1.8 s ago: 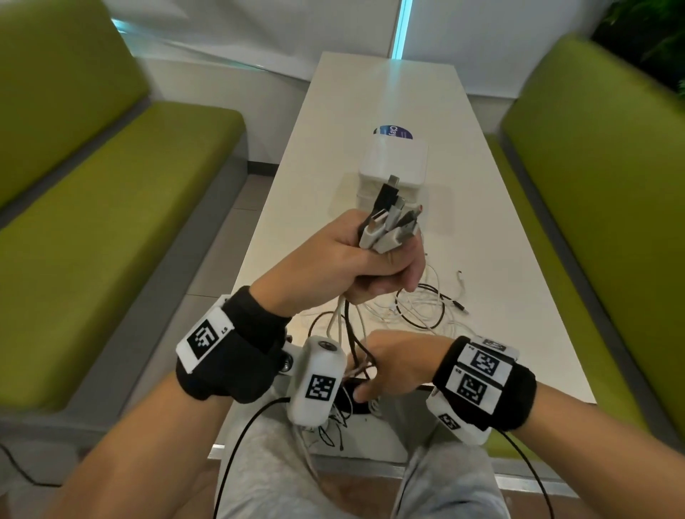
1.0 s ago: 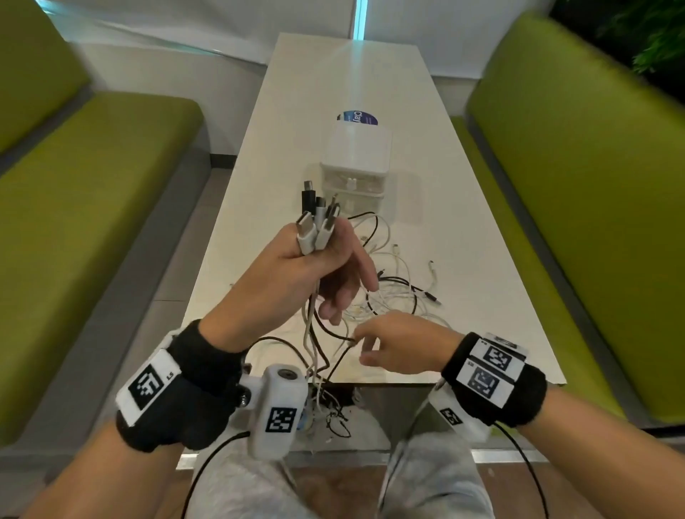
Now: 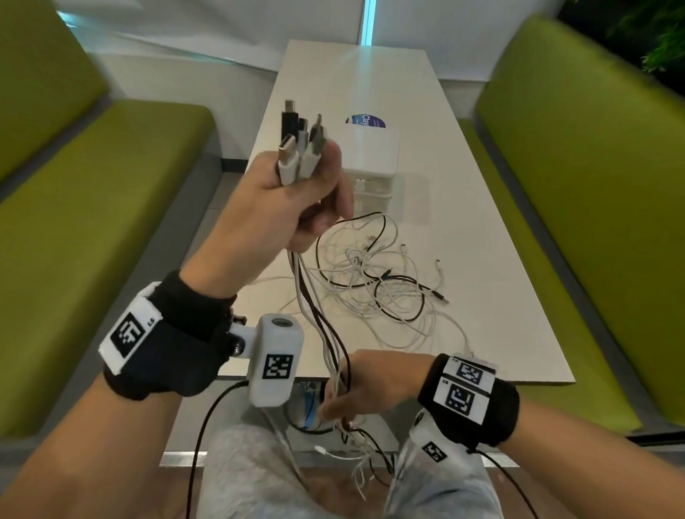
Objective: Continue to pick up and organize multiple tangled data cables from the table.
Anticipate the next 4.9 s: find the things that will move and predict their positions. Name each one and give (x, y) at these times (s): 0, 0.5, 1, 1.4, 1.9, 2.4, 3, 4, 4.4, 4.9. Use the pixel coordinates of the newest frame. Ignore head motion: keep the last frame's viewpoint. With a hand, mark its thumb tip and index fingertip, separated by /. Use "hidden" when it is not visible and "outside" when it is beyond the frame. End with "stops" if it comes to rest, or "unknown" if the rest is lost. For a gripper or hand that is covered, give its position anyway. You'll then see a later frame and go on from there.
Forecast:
bundle of black and white data cables: (299, 158) (287, 189) (219, 209) (255, 233) (319, 231) (282, 216) (336, 261) (326, 262) (350, 262) (310, 238)
white data cable: (369, 297) (369, 297) (264, 264) (285, 247) (365, 270) (378, 271) (381, 271) (375, 250) (374, 243) (366, 222)
left hand: (337, 152)/(348, 210) (320, 181)/(327, 233) (241, 195)/(275, 219) (277, 217)/(302, 264) (349, 217)/(372, 235) (307, 198)/(348, 229) (342, 268)/(340, 297) (330, 262)/(345, 273) (335, 266)/(354, 239) (308, 239)/(330, 234)
right hand: (316, 413)/(337, 420) (354, 348)/(322, 349) (294, 282)/(286, 276) (324, 238)/(322, 240) (343, 268)/(340, 269) (351, 292)/(362, 321) (355, 279)/(375, 298) (372, 275)/(389, 284) (368, 268)/(380, 278) (374, 264)/(384, 278)

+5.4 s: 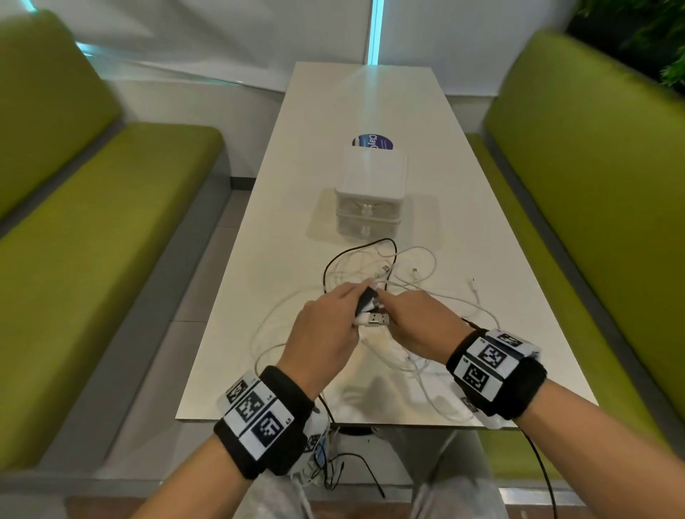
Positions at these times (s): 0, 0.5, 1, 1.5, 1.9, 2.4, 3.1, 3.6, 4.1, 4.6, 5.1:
bundle of black and white data cables: (369, 308) (335, 285) (357, 290) (335, 280) (361, 371) (330, 301) (331, 289) (328, 290) (335, 293) (322, 295) (344, 312)
white data cable: (289, 301) (257, 302) (256, 337) (244, 344) (266, 330) (319, 405) (328, 386) (332, 372) (353, 387) (353, 388) (332, 392)
white data cable: hidden hidden hidden hidden (404, 349) (404, 349) (404, 349) (368, 330) (365, 327) (355, 348) (378, 332)
left hand: (347, 315)/(375, 278) (320, 286)/(332, 288) (339, 293)/(363, 256) (316, 284)/(332, 274) (355, 367)/(344, 386) (340, 304)/(352, 322) (341, 290)/(360, 306) (346, 284)/(361, 306) (357, 284)/(368, 299) (351, 281)/(364, 293) (368, 311)/(371, 310)
right hand: (382, 308)/(374, 296) (379, 296)/(390, 315) (383, 300)/(383, 311) (371, 304)/(378, 331) (365, 416)/(377, 417) (388, 398)/(428, 394) (350, 391)/(372, 389) (374, 325)/(374, 326) (350, 306)/(336, 292) (343, 326)/(342, 335) (365, 322)/(390, 340)

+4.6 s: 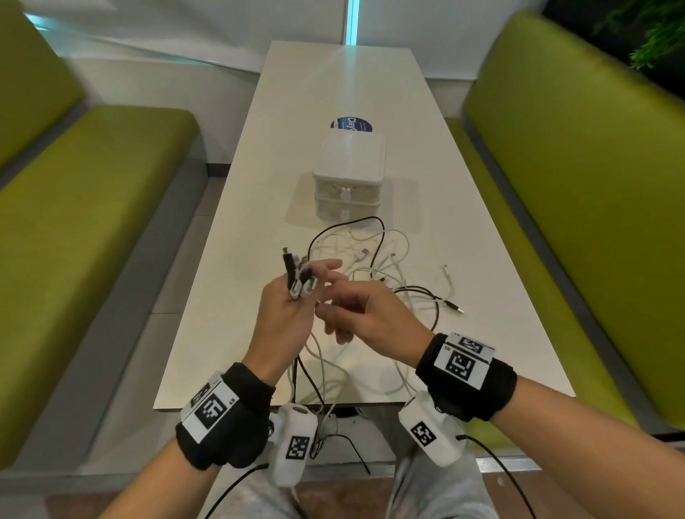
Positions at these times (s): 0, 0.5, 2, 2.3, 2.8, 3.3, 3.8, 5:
bundle of black and white data cables: (299, 278) (321, 294) (338, 301) (327, 296) (331, 284) (340, 287) (271, 256) (322, 276)
white data cable: (332, 369) (310, 374) hidden hidden hidden hidden hidden hidden
white data cable: (319, 321) (344, 305) (354, 299) (349, 294) (345, 290) (339, 270) (314, 251) (339, 261)
left hand: (327, 263)/(341, 275) (345, 293)/(349, 292) (325, 307)/(350, 287) (316, 299)/(332, 300) (318, 288)/(338, 250) (321, 291)/(332, 290) (262, 262)/(278, 230) (331, 279)/(341, 272)
right hand: (321, 309)/(320, 318) (344, 305)/(369, 322) (359, 307)/(372, 319) (357, 302)/(376, 314) (351, 279)/(362, 294) (350, 289)/(359, 297) (350, 257)/(363, 271) (343, 252)/(353, 261)

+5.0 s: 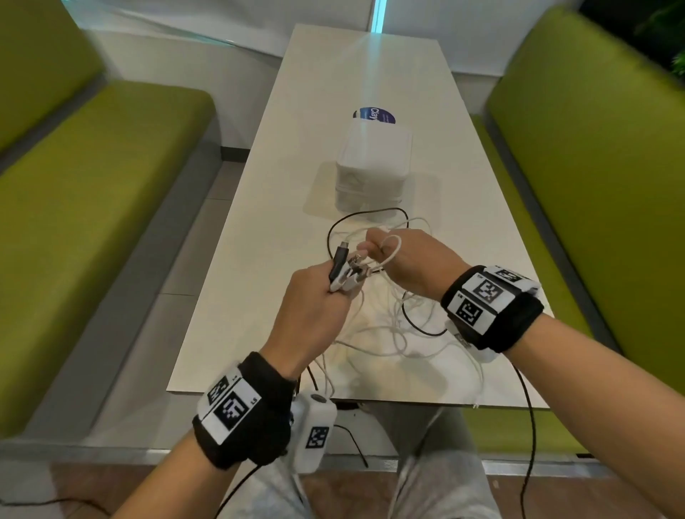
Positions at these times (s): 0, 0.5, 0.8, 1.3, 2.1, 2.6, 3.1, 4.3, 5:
bundle of black and white data cables: (347, 270) (337, 287) (313, 289) (305, 290) (317, 296) (337, 297) (343, 295) (282, 258) (281, 262)
white data cable: (385, 257) (361, 316) (355, 315) (353, 320) (361, 355) (366, 356) (370, 357) (329, 339) (319, 360)
white data cable: (412, 351) (412, 351) (412, 351) (412, 351) (412, 351) (415, 363) (427, 383) (346, 345) (364, 359)
left hand: (356, 274)/(366, 266) (337, 276)/(360, 271) (320, 279)/(343, 265) (321, 274)/(339, 259) (343, 281)/(358, 293) (360, 281)/(374, 313) (365, 281)/(375, 283) (300, 238)/(320, 249) (306, 235)/(324, 259)
right hand: (366, 246)/(376, 255) (351, 252)/(368, 257) (360, 240)/(389, 248) (382, 247)/(386, 271) (391, 304)/(384, 308) (405, 331)/(409, 330) (380, 272)/(376, 272) (360, 441)/(369, 440) (392, 345)/(388, 357)

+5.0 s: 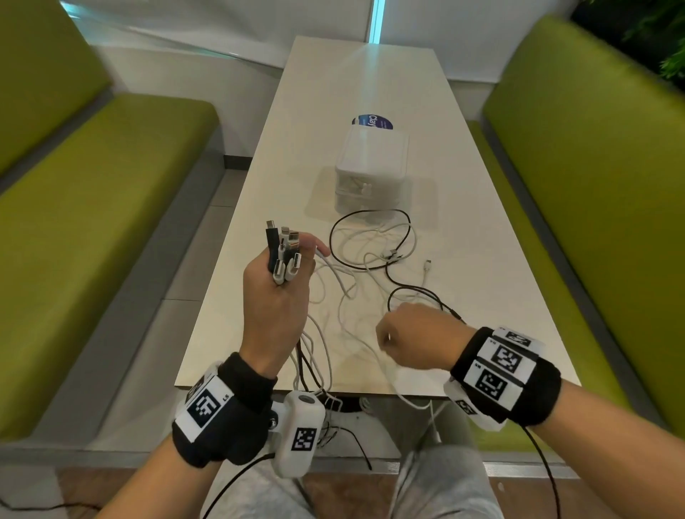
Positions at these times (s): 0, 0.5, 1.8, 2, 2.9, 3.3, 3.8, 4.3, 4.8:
bundle of black and white data cables: (284, 257) (285, 258) (332, 271) (349, 252) (367, 173) (402, 283) (353, 245) (339, 248) (358, 250)
white data cable: (359, 337) (335, 314) (346, 377) (359, 392) (380, 404) outside hidden (422, 460) (401, 384)
left hand: (306, 231)/(324, 254) (311, 237)/(327, 256) (352, 253)/(371, 280) (381, 247)/(396, 271) (416, 222)/(442, 287) (424, 270)/(459, 291) (402, 229)/(413, 253) (371, 217)/(368, 292) (391, 232)/(379, 281)
right hand: (390, 340)/(387, 352) (342, 348)/(319, 349) (341, 348)/(355, 373) (343, 358)/(352, 388) (348, 452)/(359, 445) (375, 447)/(378, 424) (441, 386)/(439, 356) (398, 378)/(381, 346) (457, 301)/(461, 302)

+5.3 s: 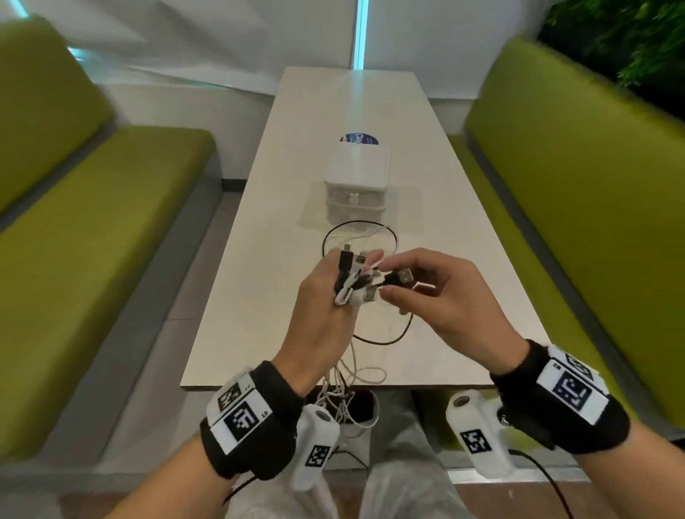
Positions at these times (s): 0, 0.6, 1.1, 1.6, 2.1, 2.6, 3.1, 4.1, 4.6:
bundle of black and white data cables: (352, 278) (315, 282) (305, 268) (325, 277) (326, 261) (321, 245) (291, 239) (310, 252) (310, 258)
white data cable: (364, 380) (337, 389) (321, 394) (326, 393) (324, 373) hidden hidden hidden hidden
black data cable: (394, 310) (360, 299) (401, 282) (415, 263) (394, 238) (394, 235) (383, 292) (348, 376) (353, 407)
left hand: (362, 280)/(384, 257) (331, 277)/(342, 290) (317, 270)/(328, 278) (329, 285)/(349, 279) (327, 273)/(347, 261) (331, 246)/(328, 239) (300, 236)/(320, 237) (316, 253)/(334, 253) (318, 258)/(334, 256)
right hand: (382, 291)/(378, 273) (346, 356)/(350, 362) (391, 298)/(404, 313) (433, 275)/(422, 250) (411, 253)/(402, 243) (376, 224)/(357, 176) (387, 289)/(354, 270) (367, 366)/(328, 326) (336, 359)/(325, 359)

